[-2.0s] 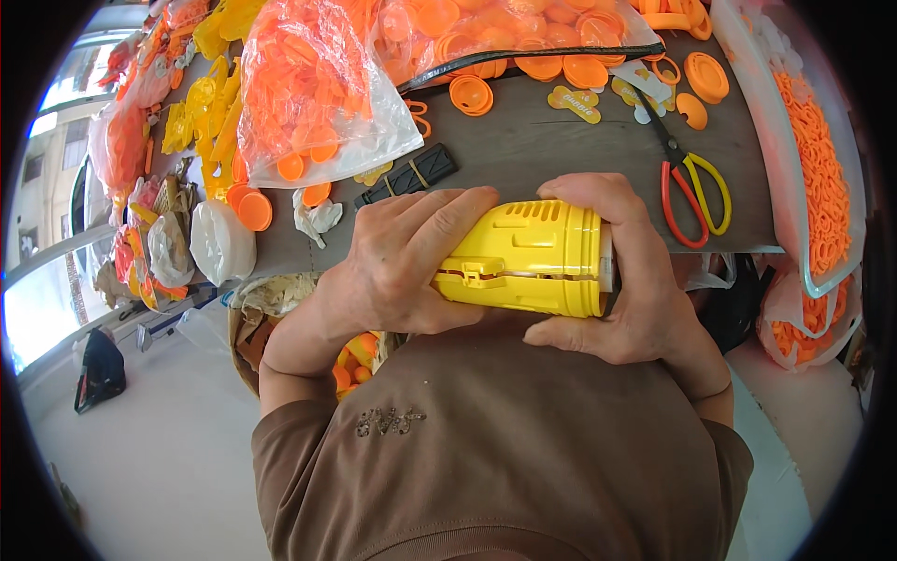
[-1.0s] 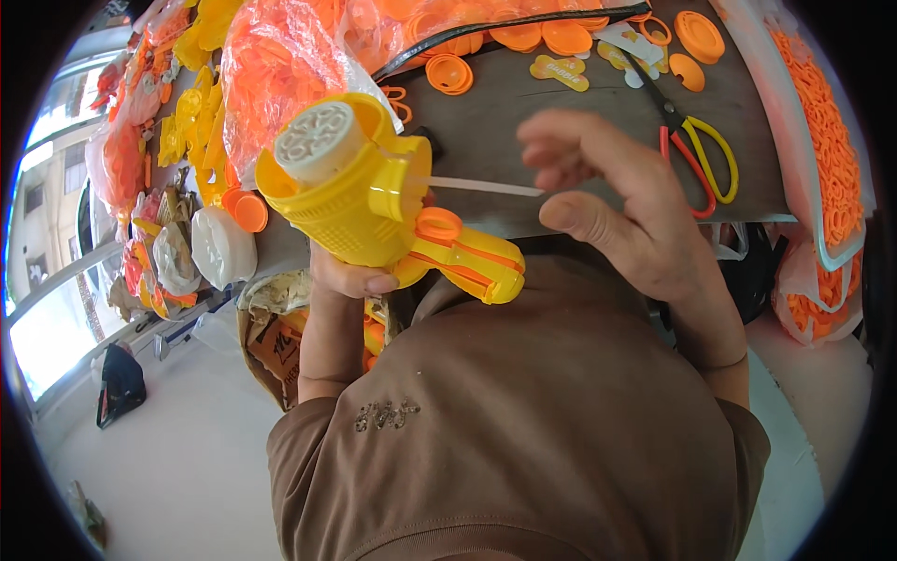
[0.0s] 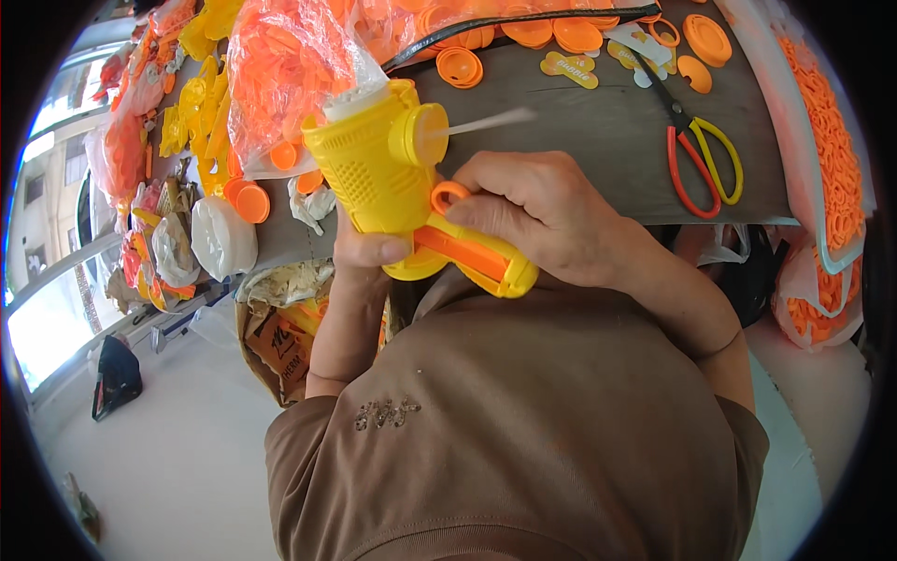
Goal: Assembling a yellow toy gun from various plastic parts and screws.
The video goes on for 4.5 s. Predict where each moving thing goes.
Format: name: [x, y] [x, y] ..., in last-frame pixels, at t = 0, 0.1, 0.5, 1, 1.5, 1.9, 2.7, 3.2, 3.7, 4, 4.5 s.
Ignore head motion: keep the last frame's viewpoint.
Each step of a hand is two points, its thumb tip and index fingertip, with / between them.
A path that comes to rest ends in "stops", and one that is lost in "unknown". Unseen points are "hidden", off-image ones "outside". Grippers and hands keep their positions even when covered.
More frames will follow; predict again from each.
yellow toy gun body: [381, 180] [368, 192] [396, 209] [447, 236] [468, 205] [463, 186] [453, 177] [448, 170] [459, 213] [483, 251] [485, 258]
left hand: [392, 252]/[409, 150] [392, 258]/[419, 153] [430, 290]/[446, 165] [446, 312]/[457, 189] [485, 266]/[437, 180] [483, 246]/[444, 185] [479, 235]/[429, 179] [473, 228]/[410, 149] [478, 312]/[428, 121] [502, 299]/[470, 181] [508, 278]/[469, 181]
right hand: [456, 228]/[463, 205] [469, 227]/[476, 178] [446, 275]/[479, 160] [521, 210]/[513, 191] [537, 197]/[532, 188] [528, 177]/[522, 166] [518, 158]/[506, 142] [485, 203]/[498, 147] [506, 252]/[519, 169] [512, 308]/[531, 210] [534, 391]/[539, 136]

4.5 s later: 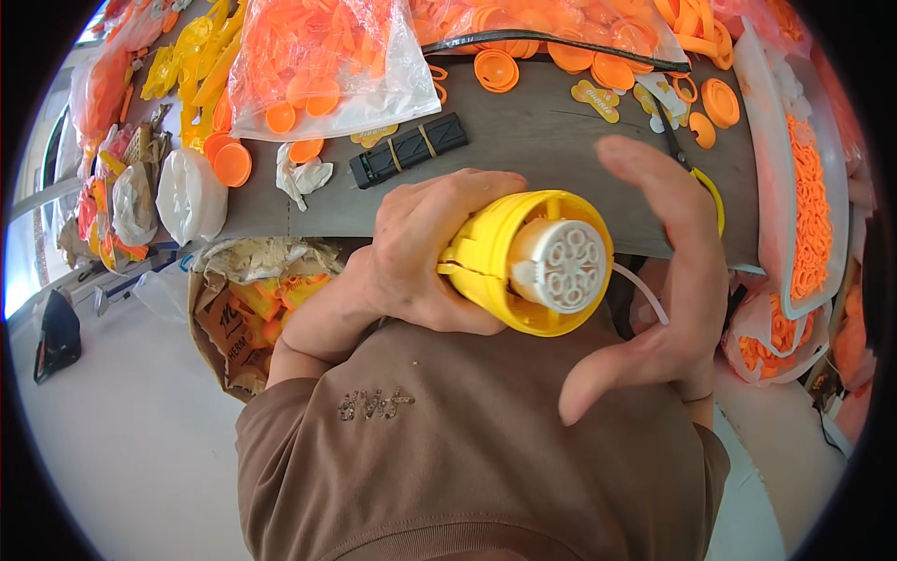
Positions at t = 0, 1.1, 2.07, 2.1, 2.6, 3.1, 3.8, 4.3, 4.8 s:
yellow toy gun body: [512, 262] [551, 201] [545, 317] [546, 320] [549, 339] [549, 346] [560, 314] [536, 257] [366, 191]
left hand: [523, 286]/[518, 184] [538, 218]/[487, 128] [509, 316]/[563, 246] [509, 320]/[564, 253] [509, 337]/[561, 284] [513, 338]/[559, 288] [519, 325]/[556, 253] [540, 313]/[563, 174] [323, 242]/[380, 107]
right hand: [555, 396]/[619, 164] [561, 289]/[641, 149] [585, 403]/[609, 268] [598, 404]/[605, 280] [603, 354]/[583, 304] [603, 356]/[582, 322] [553, 374]/[591, 260] [515, 313]/[540, 181] [549, 365]/[539, 191]

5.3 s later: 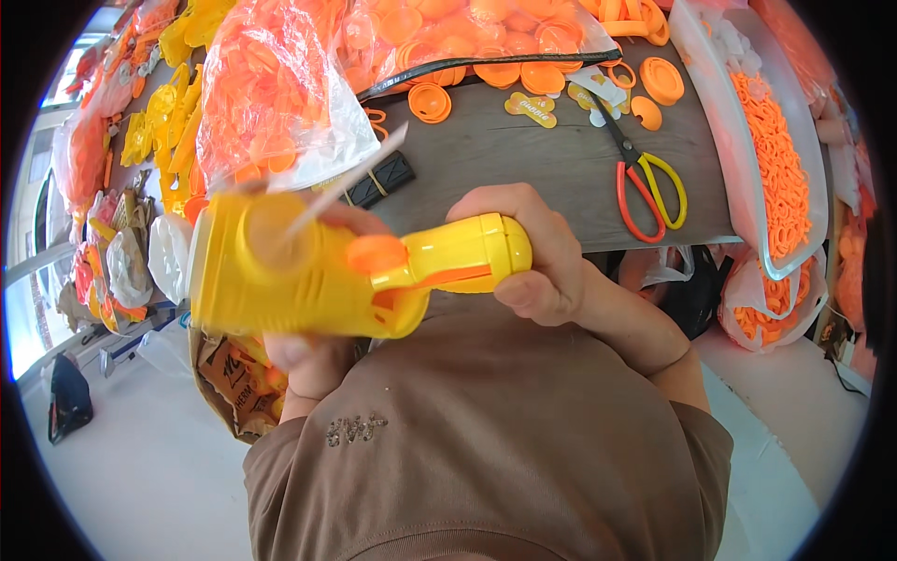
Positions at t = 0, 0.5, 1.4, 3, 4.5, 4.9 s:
yellow toy gun body: [308, 273] [306, 276] [324, 173] [428, 262] [419, 246] [417, 244]
small orange ring: [429, 101] [429, 101] [429, 101] [429, 101] [519, 190] [523, 191]
left hand: [291, 355]/[267, 183] [283, 330]/[284, 195] [276, 163]/[299, 119] [436, 291]/[442, 197] [409, 232]/[427, 174] [433, 238]/[423, 186]
right hand: [492, 307]/[456, 204] [470, 275]/[446, 204] [548, 160]/[546, 146] [468, 264]/[469, 199] [534, 206]/[521, 159] [533, 215]/[502, 134]

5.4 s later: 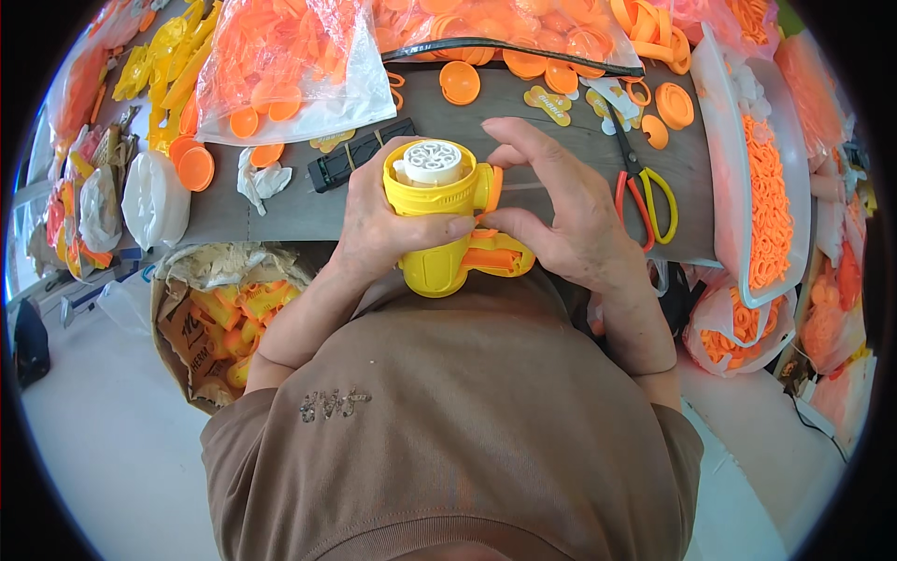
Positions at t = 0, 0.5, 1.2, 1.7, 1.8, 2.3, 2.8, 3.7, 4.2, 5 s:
yellow toy gun body: [435, 219] [432, 230] [459, 222] [478, 225] [482, 225] [492, 235] [486, 257] [479, 260] [485, 252] [515, 218]
small orange ring: [495, 188] [499, 211] [522, 190] [543, 206] [546, 209] [558, 247] [536, 263] [534, 241] hidden hidden
large orange muzzle ring: [674, 105] [674, 105] [679, 106] [691, 90] [684, 85] [521, 186] [495, 215] [494, 217] [487, 193] [538, 167]
left hand: [465, 222]/[445, 159] [461, 271]/[435, 171] [482, 215]/[486, 158] [498, 231]/[508, 159] [505, 236]/[513, 159] [529, 269]/[545, 197] [507, 276]/[527, 199] [503, 271]/[507, 190] [524, 289]/[530, 204] [453, 229]/[440, 153]
right hand: [498, 212]/[489, 126] [498, 233]/[510, 192] [678, 117]/[687, 109] [690, 106]/[695, 104] [690, 103]/[690, 95] [572, 218]/[565, 189] [551, 227]/[544, 211] [505, 250]/[518, 207] [491, 227]/[494, 172] [561, 184]/[555, 137]

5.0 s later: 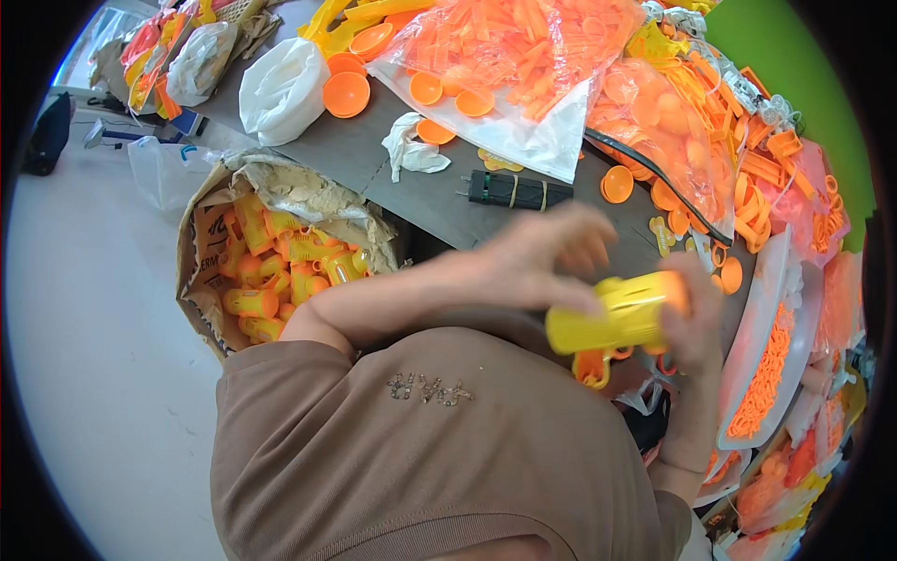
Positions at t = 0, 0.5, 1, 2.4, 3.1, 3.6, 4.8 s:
yellow toy gun body: [617, 313] [639, 291] [631, 277] [587, 329] [555, 378] [564, 283] [581, 287]
small orange ring: hidden [668, 335] [652, 328] hidden hidden hidden [590, 331]
large orange muzzle ring: [677, 297] [704, 299] [692, 297] [655, 363] [640, 327] [630, 306] [641, 315]
orange dome end cap: [346, 94] [354, 84] [340, 81] [521, 297] [493, 357] [503, 255] [528, 258]
left hand: [580, 300]/[592, 235] [354, 93]/[344, 64] [332, 64]/[320, 64] [568, 213]/[597, 284] [598, 290]/[595, 325] [541, 160]/[537, 164] [470, 89]/[468, 78]
right hand: [667, 309]/[669, 270] [718, 292]/[695, 263] [710, 287]/[688, 259] [641, 379]/[658, 325] [605, 441]/[611, 403] [612, 311]/[626, 272] [635, 312]/[636, 277]

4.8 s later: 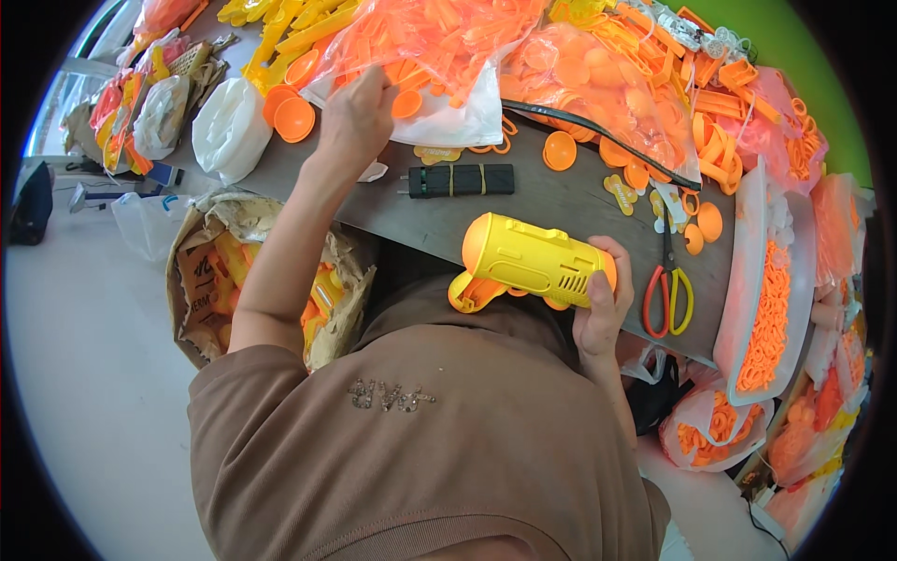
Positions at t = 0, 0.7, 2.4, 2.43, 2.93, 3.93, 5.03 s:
yellow toy gun body: [538, 261] [554, 261] [572, 205] [572, 206] [573, 258] [594, 227] [584, 218]
small orange ring: [556, 303] [590, 290] [629, 242] [630, 243] [607, 305] [607, 277] [599, 262]
large orange muzzle ring: [608, 276] [622, 246] [641, 158] [643, 159] [646, 262] [646, 257] [636, 238]
orange dome end cap: [476, 243] [482, 274] [494, 216] [494, 218] [493, 250] [540, 200] [529, 199]
orange top sight piece: hidden [548, 225] [566, 152] [568, 152] [572, 219] [603, 201] [591, 188]
left hand: [393, 95]/[389, 85] [509, 241]/[528, 225] [538, 256]/[542, 174] [539, 257]/[541, 174] [532, 291]/[558, 210] [551, 244]/[548, 181] [542, 225]/[553, 177]
right hand: [598, 274]/[597, 239] [607, 239]/[595, 217] [612, 155]/[615, 160] [611, 159]/[614, 162] [611, 268]/[624, 225] [616, 264]/[649, 222] [672, 85]/[681, 81]

